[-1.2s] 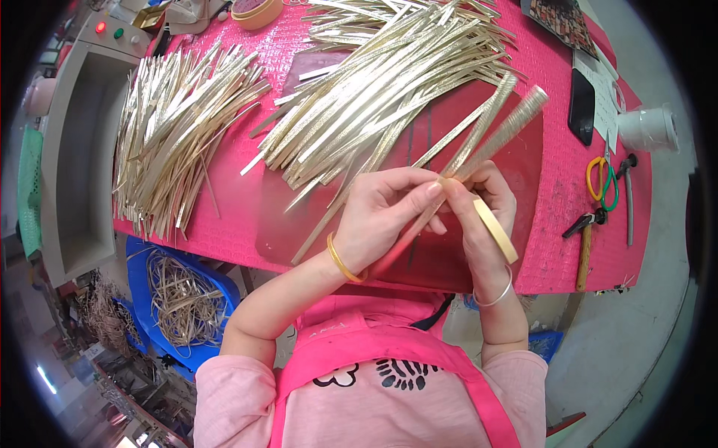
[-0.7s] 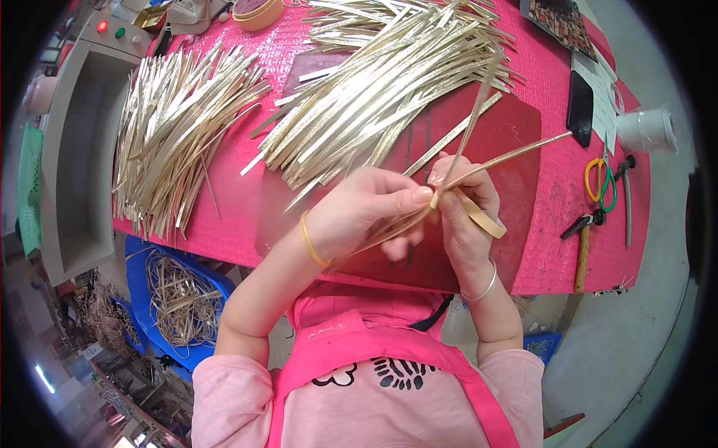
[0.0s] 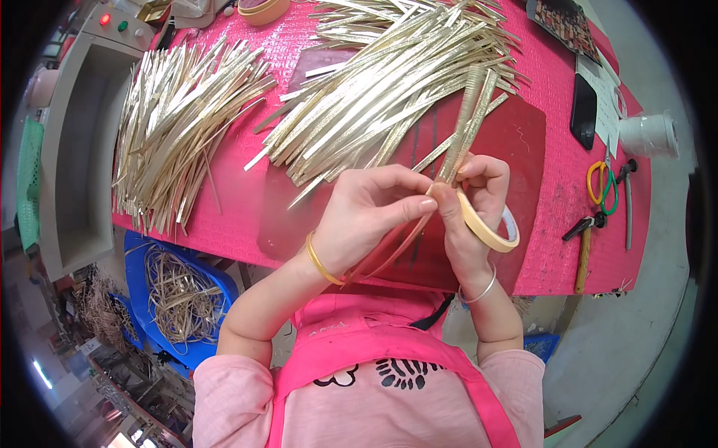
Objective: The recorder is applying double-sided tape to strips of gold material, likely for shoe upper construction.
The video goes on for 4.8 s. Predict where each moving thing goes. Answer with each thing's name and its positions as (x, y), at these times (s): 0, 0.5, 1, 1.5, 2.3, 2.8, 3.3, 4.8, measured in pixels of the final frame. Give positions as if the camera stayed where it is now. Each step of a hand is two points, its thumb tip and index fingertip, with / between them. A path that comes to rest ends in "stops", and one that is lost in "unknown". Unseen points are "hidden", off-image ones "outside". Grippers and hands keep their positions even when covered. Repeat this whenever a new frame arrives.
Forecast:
roll of double-sided tape: (489, 222) (498, 214) (533, 111) (545, 136) (582, 169) (549, 206) (539, 193) (520, 221)
small bunch of gold strips: (439, 188) (379, 207) hidden hidden hidden hidden hidden hidden
small bunch of gold strips: (449, 141) (449, 141) (441, 173) (470, 134) (483, 173) (476, 169) (465, 176) (468, 164)
left hand: (430, 199)/(437, 191) (361, 206)/(367, 208) (445, 96)/(443, 89) (488, 107)/(488, 103) (481, 175)/(480, 166) (471, 167)/(473, 170) (461, 175)/(464, 179) (463, 174)/(471, 171)
right hand: (439, 189)/(466, 173) (433, 230)/(441, 227) (492, 92)/(507, 86) (515, 85)/(531, 82) (551, 109)/(572, 108) (523, 151)/(528, 154) (502, 143)/(519, 144) (471, 171)/(473, 181)

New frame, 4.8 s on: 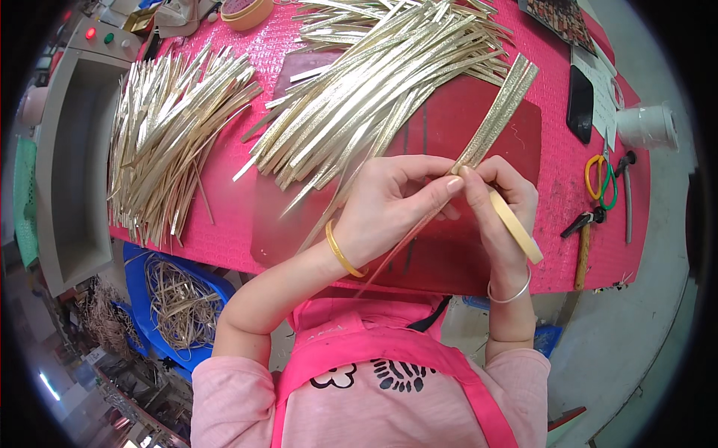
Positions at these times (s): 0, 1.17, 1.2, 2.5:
roll of double-sided tape: (515, 225) (494, 219) (492, 216) (525, 221)
small bunch of gold strips: (458, 172) (447, 184) (440, 180) hidden
left hand: (455, 179)/(464, 174) (431, 183)/(441, 174) (432, 186)/(438, 174) (185, 104)/(169, 86)
right hand: (464, 174)/(466, 185) (446, 191)/(463, 171) (443, 190)/(464, 170) (484, 204)/(473, 198)

